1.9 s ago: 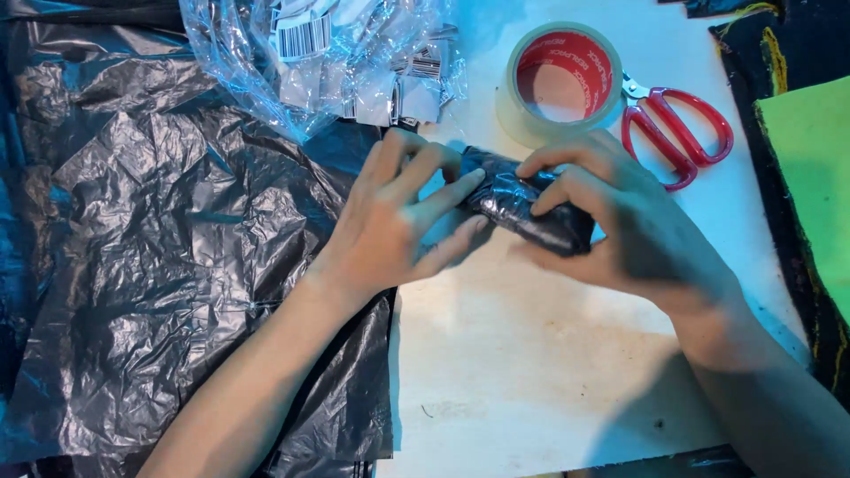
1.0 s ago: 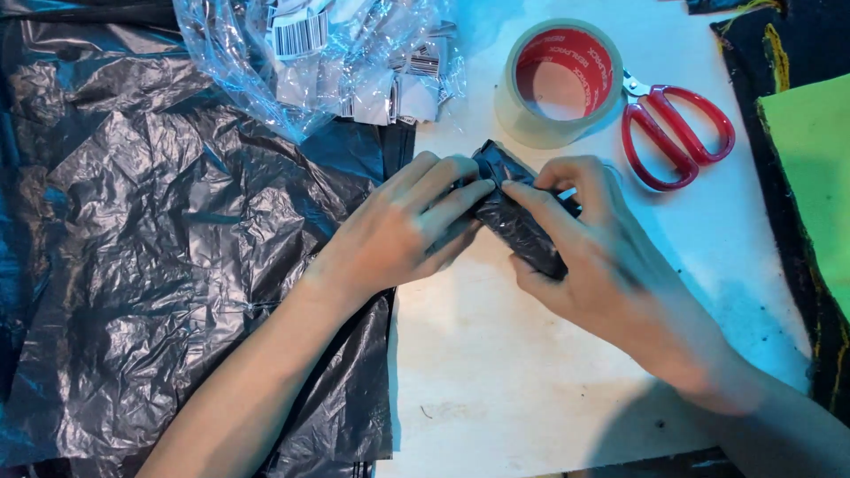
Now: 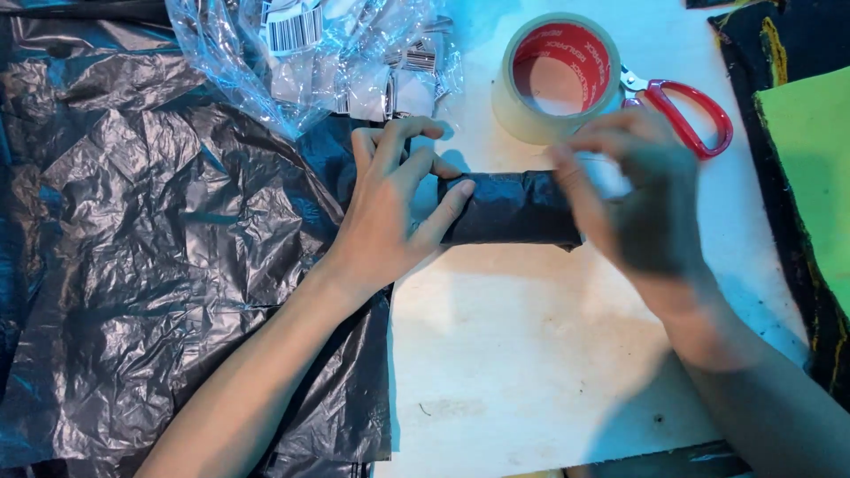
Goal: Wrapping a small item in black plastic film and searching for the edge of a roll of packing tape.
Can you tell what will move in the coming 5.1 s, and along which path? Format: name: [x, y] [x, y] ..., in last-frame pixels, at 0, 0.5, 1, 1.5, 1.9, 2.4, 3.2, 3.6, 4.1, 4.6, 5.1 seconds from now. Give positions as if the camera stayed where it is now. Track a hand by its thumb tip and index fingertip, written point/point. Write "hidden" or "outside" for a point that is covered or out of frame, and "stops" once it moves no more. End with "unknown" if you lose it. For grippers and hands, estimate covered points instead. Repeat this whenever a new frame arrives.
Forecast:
roll of clear packing tape with red core: [556, 78] [558, 72] [471, 155] [499, 198] [511, 158] [523, 155] [479, 182] [472, 176] [438, 184] [440, 189] [442, 195]
left hand: [468, 187]/[454, 182] [448, 199]/[458, 127] [465, 241]/[477, 217] [494, 237]/[465, 234] [469, 249]/[478, 224] [489, 242]/[494, 213] [499, 264]/[494, 226] [499, 242]/[500, 208] [473, 233]/[481, 195] [474, 237]/[485, 200] [479, 252]/[492, 210]
right hand: [554, 150]/[567, 147] [574, 156]/[590, 143] [521, 218]/[522, 210] [510, 287]/[571, 235] [525, 240]/[560, 222] [531, 246]/[557, 217] [497, 249]/[537, 180] [505, 229]/[531, 183] [488, 229]/[508, 219] [491, 234]/[506, 224] [514, 231]/[525, 223]

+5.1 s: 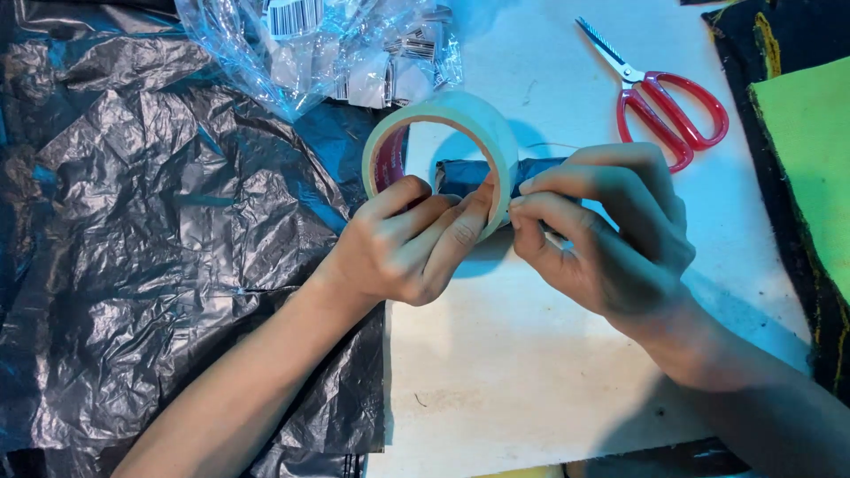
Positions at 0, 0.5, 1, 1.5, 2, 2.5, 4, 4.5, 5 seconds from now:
roll of clear packing tape with red core: [441, 167] [426, 149] [437, 160] [466, 219] [472, 200] [462, 197] [463, 193] stops
left hand: [477, 228]/[491, 185] [467, 195]/[472, 161] [478, 209]/[483, 177] [470, 286]/[438, 201] [463, 286]/[475, 158] [465, 271]/[497, 166] [485, 264]/[499, 157] [489, 265]/[502, 155] [483, 259]/[492, 145]
right hand: [513, 203]/[524, 196] [506, 196]/[539, 154] [497, 201]/[514, 195] [498, 285]/[521, 213] [548, 211]/[561, 196] [506, 238]/[516, 214] [522, 208]/[534, 193] [517, 200]/[536, 186] [518, 213]/[522, 191]

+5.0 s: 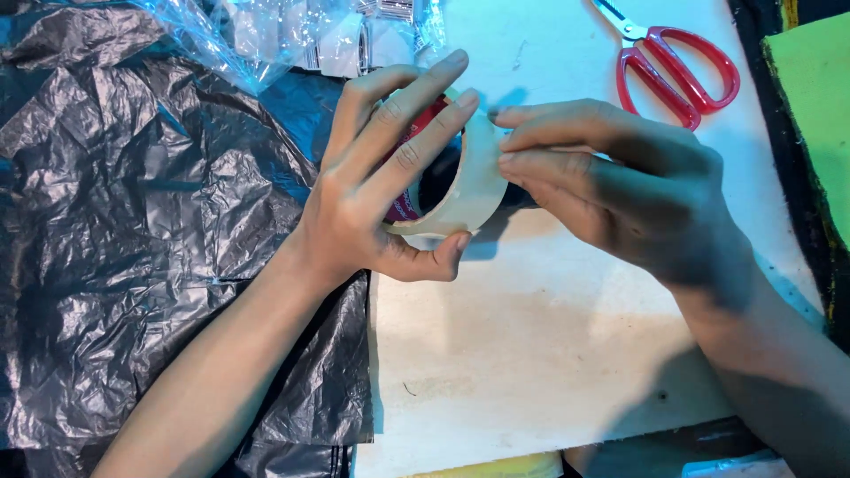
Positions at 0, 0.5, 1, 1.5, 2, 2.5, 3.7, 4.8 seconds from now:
roll of clear packing tape with red core: [441, 163] [449, 173] [458, 203] [450, 204] [450, 208] stops
left hand: [467, 240]/[472, 111] [470, 264]/[459, 104] [474, 284]/[479, 160] [490, 267]/[487, 170] [494, 271]/[489, 171] [496, 274]/[490, 169] [492, 282]/[499, 181] [486, 275]/[494, 179]
right hand: [506, 189]/[509, 162] [522, 188]/[525, 142] [508, 225]/[493, 199] [506, 231]/[500, 204] [510, 233]/[502, 209] [520, 257]/[504, 208] [503, 221]/[503, 220] [510, 246]/[504, 225]

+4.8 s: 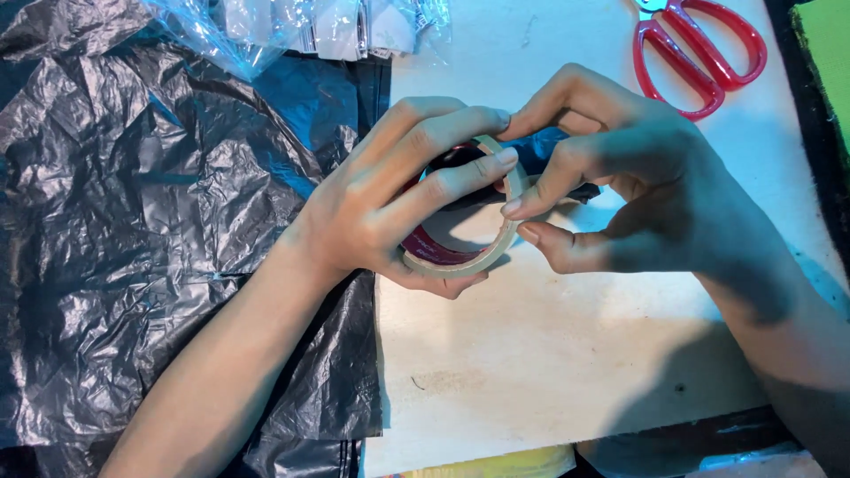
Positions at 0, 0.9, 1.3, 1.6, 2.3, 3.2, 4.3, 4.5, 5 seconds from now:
roll of clear packing tape with red core: [457, 204] [458, 211] [459, 211] [457, 210] [445, 156] [452, 159] [458, 158] [452, 155] [442, 151]
left hand: [496, 269]/[505, 168] [495, 284]/[508, 173] [488, 297]/[506, 175] [490, 292]/[502, 176] [484, 242]/[465, 94] [500, 230]/[478, 106] [501, 226]/[471, 97] [507, 229]/[468, 95] [509, 226]/[466, 86]
right hand: [521, 238]/[515, 217] [531, 252]/[511, 232] [531, 261]/[512, 229] [536, 240]/[509, 229] [508, 185]/[522, 178] [529, 176]/[531, 140] [566, 152]/[563, 101] [514, 190]/[525, 144] [503, 145]/[530, 123]

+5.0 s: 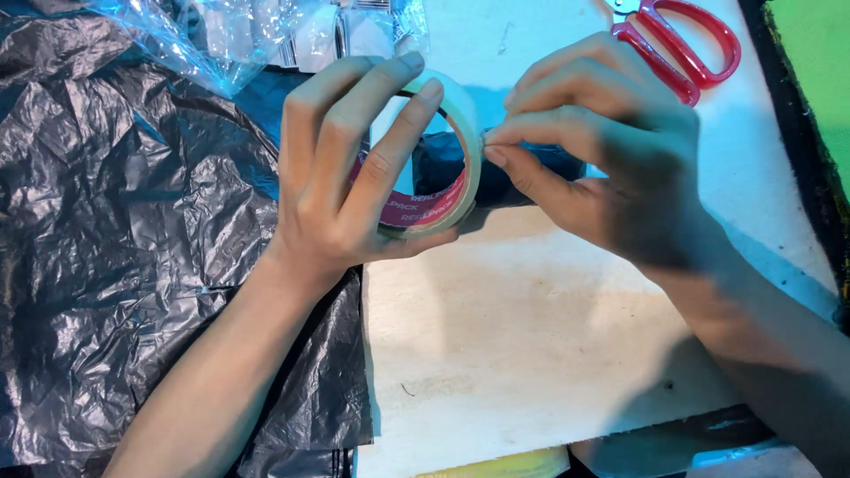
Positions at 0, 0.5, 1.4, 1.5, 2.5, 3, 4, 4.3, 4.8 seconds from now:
roll of clear packing tape with red core: [414, 157] [419, 156] [422, 152] [425, 151] [416, 163] [423, 171] [420, 162] [424, 163] [427, 173]
left hand: [483, 228]/[431, 92] [482, 238]/[441, 91] [485, 224]/[438, 94] [481, 233]/[442, 96] [460, 243]/[416, 106] [463, 253]/[427, 116] [470, 234]/[427, 111] [471, 239]/[431, 111] [451, 258]/[437, 109]
right hand: [476, 148]/[500, 126] [497, 129]/[507, 103] [484, 145]/[499, 131] [476, 144]/[507, 129] [494, 173]/[485, 147] [492, 168]/[502, 156] [483, 159]/[497, 132] [487, 160]/[489, 135] [495, 173]/[489, 155]

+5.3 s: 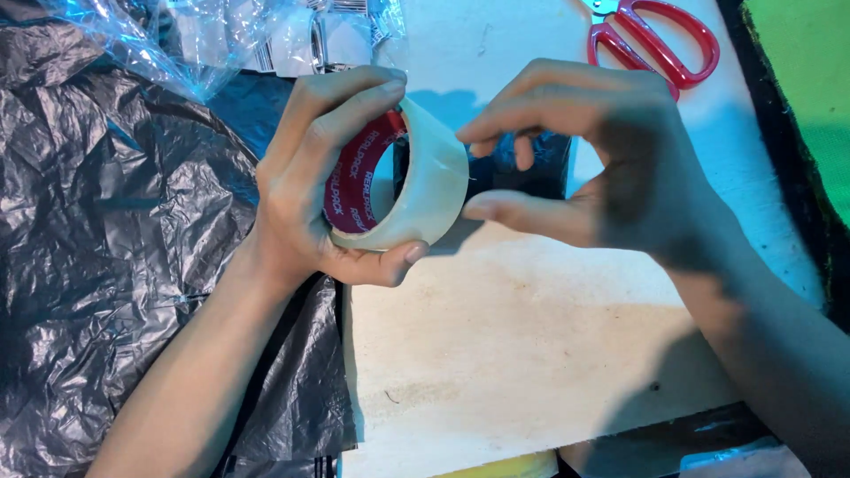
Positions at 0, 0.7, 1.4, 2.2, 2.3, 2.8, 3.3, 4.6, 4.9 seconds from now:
roll of clear packing tape with red core: [394, 173] [397, 171] [392, 189] [398, 193] [402, 196] [380, 218] [380, 205] [386, 183] [387, 190]
left hand: [417, 260]/[392, 96] [429, 246]/[393, 95] [405, 271]/[408, 134] [419, 285]/[426, 148] [421, 286]/[433, 154] [349, 302]/[405, 158] [365, 285]/[400, 142] [413, 259]/[412, 124] [403, 267]/[418, 133]
right hand: [471, 216]/[467, 139] [473, 173]/[456, 144] [491, 135]/[490, 127] [471, 189]/[471, 127] [471, 158]/[473, 146] [481, 187]/[475, 168] [468, 239]/[459, 175] [479, 183]/[464, 139] [501, 141]/[469, 117]

